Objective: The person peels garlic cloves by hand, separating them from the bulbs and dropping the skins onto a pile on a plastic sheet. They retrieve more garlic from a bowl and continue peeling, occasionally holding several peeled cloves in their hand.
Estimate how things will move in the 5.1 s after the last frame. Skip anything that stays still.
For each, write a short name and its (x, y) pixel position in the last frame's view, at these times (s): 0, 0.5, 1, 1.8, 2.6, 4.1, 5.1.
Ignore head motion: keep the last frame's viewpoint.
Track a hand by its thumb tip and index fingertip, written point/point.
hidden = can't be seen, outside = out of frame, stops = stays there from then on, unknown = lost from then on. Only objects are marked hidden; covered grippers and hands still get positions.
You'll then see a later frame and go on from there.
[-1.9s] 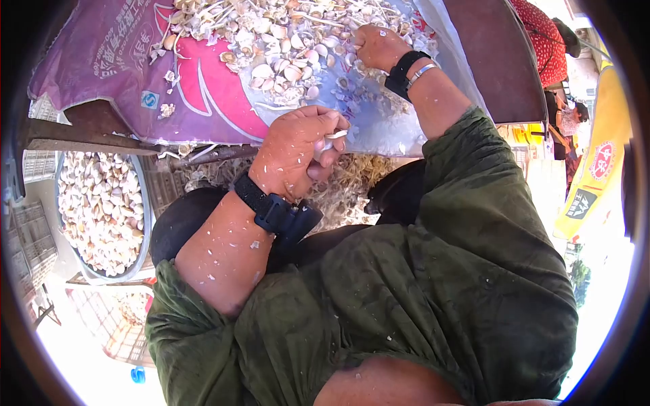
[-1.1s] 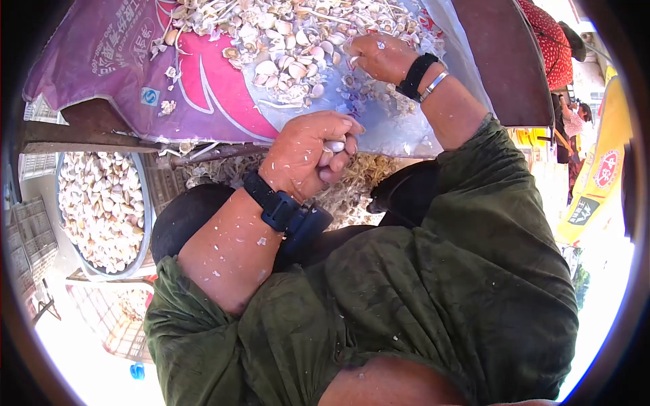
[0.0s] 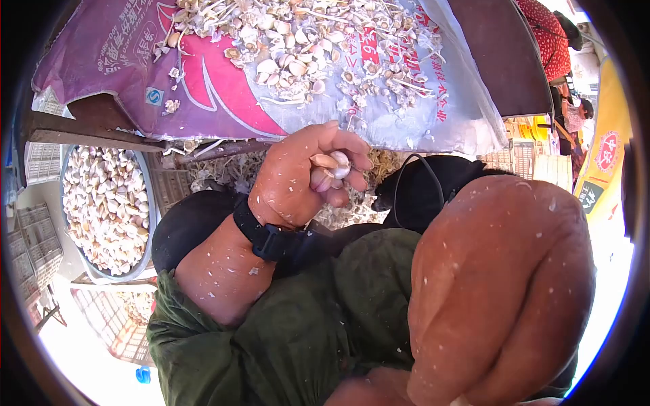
handful of garlic cloves: (329, 170) (314, 164) (307, 155) (312, 205) hidden hidden hidden
handful of garlic cloves: hidden hidden hidden hidden hidden (302, 164) (320, 183)
garlic clove: hidden hidden (329, 83) (363, 182) hidden hidden hidden
garlic clove: hidden hidden hidden hidden hidden (328, 69) (348, 119)
left hand: (333, 132)/(358, 150) (316, 128)/(336, 149) (305, 123)/(322, 133) (321, 181)/(356, 173) outside (301, 155)/(315, 149) (338, 156)/(339, 163)
right hand: (458, 351)/(439, 355) (327, 91)/(320, 87) (340, 79)/(327, 74) (342, 37)/(340, 34) (350, 67)/(347, 60) (331, 75)/(329, 73) (354, 118)/(349, 115)

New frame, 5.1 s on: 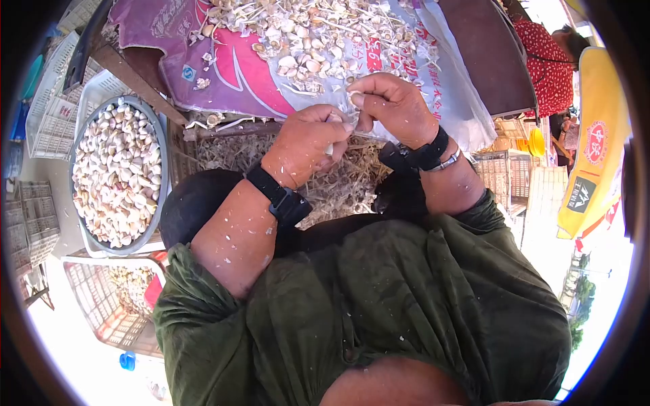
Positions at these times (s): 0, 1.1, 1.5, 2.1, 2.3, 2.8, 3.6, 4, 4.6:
handful of garlic cloves: (330, 147) (322, 134) (325, 143) (327, 140) (322, 136) (323, 147) (324, 141) (313, 129) (309, 127)
garlic clove: (354, 99) (443, 249) hidden hidden hidden hidden hidden hidden hidden
garlic clove: hidden hidden hidden hidden (350, 66) (435, 234) hidden hidden hidden
left hand: (346, 125)/(346, 132) (331, 117)/(341, 122) (332, 123)/(342, 130) (336, 115)/(348, 127) (332, 112)/(344, 122) (331, 123)/(343, 129) (331, 114)/(348, 129) (308, 93)/(340, 114) (311, 97)/(328, 109)
right hand: (359, 98)/(356, 97) (402, 127)/(390, 107) (468, 254)/(460, 247) (359, 62)/(361, 63) (353, 66)/(355, 62) (451, 212)/(437, 197) unknown

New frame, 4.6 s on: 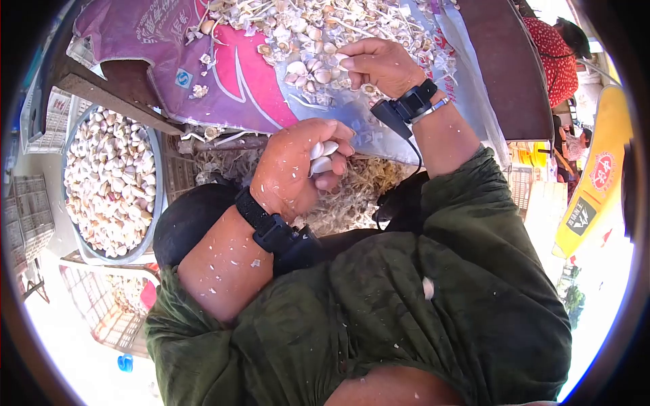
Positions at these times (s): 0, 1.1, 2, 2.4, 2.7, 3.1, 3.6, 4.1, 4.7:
handful of garlic cloves: (322, 157) (317, 157) (323, 178) (304, 160) (312, 157) (314, 157) (314, 171) (311, 173) (303, 150)
garlic clove: hidden hidden hidden hidden hidden (327, 39) hidden hidden (316, 137)
left hand: (327, 123)/(345, 137) (320, 124)/(336, 142) (329, 145)/(344, 165) (293, 121)/(323, 131) (308, 124)/(334, 134) (311, 126)/(334, 133) (313, 139)/(336, 145) (307, 131)/(337, 149) (290, 111)/(329, 130)
right hand: (350, 62)/(342, 59) (331, 51)/(325, 44) outside (332, 57)/(330, 53) (308, 30)/(313, 31) (339, 34)/(329, 34) (477, 355)/(446, 377) (423, 306)/(418, 323) (314, 49)/(318, 47)

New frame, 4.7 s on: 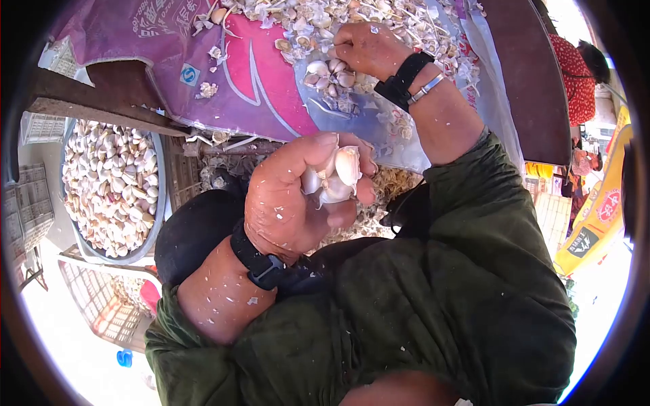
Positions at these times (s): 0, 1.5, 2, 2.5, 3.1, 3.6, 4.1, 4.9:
left hand: (319, 131)/(363, 157) (307, 260)/(353, 215) (309, 153)/(341, 173) (324, 154)/(347, 169) (330, 169)/(347, 182) (326, 175)/(346, 185) (317, 150)/(352, 170) (325, 162)/(341, 168)

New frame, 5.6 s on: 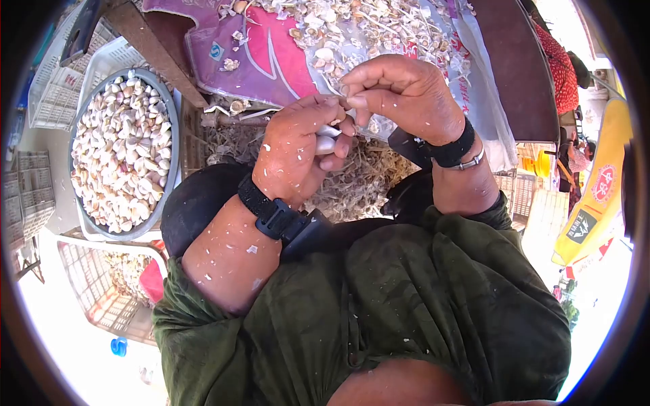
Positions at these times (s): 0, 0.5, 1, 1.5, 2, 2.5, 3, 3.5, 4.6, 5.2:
handful of garlic cloves: (326, 140) (316, 142) (320, 144) (322, 153) (325, 158) (317, 144) (323, 154) (333, 169) (319, 148) (332, 127)
garlic clove: (324, 54) (321, 55) (346, 68) hidden hidden hidden hidden hidden hidden hidden
garlic clove: hidden hidden hidden hidden hidden (329, 26) (384, 83) hidden hidden hidden
left hand: (329, 102)/(344, 107) (320, 103)/(334, 110) (321, 113)/(333, 115) (329, 122)/(341, 123) (316, 104)/(357, 123) (325, 114)/(343, 120) (335, 118)/(350, 128) (337, 118)/(369, 151) (322, 105)/(349, 127) (319, 90)/(351, 102)
right hand: (360, 93)/(350, 85) (326, 52)/(321, 46) (358, 78)/(342, 65) unknown

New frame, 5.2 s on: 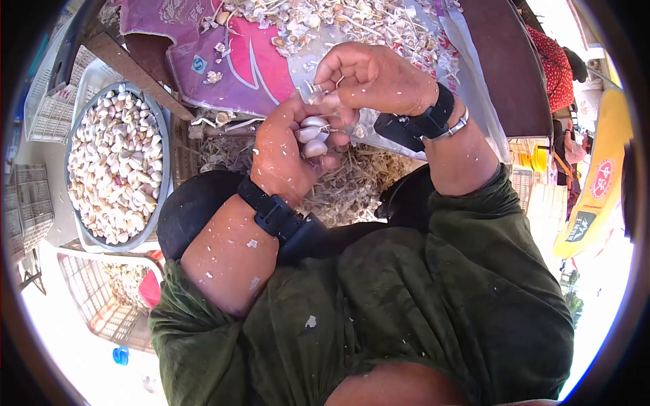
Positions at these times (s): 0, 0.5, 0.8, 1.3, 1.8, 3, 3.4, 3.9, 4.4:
handful of garlic cloves: (313, 135) (316, 137) (329, 151) (266, 186) hidden hidden hidden hidden hidden
garlic clove: hidden hidden hidden hidden hidden (322, 110) (323, 119) (323, 116) (336, 130)
left hand: (297, 99)/(331, 108) (309, 101)/(334, 112) (326, 113)/(342, 129) (223, 141)/(278, 138) (63, 181)/(71, 154) (323, 84)/(335, 101) (331, 99)/(339, 102) (328, 91)/(339, 101) (338, 91)/(350, 117)
right hand: (332, 93)/(324, 83) (361, 73)/(353, 67) (374, 75)/(359, 67) (386, 73)/(375, 69) (339, 65)/(336, 64) (370, 60)/(369, 64) (398, 92)/(399, 87) (364, 80)/(363, 77) (439, 60)/(444, 55)

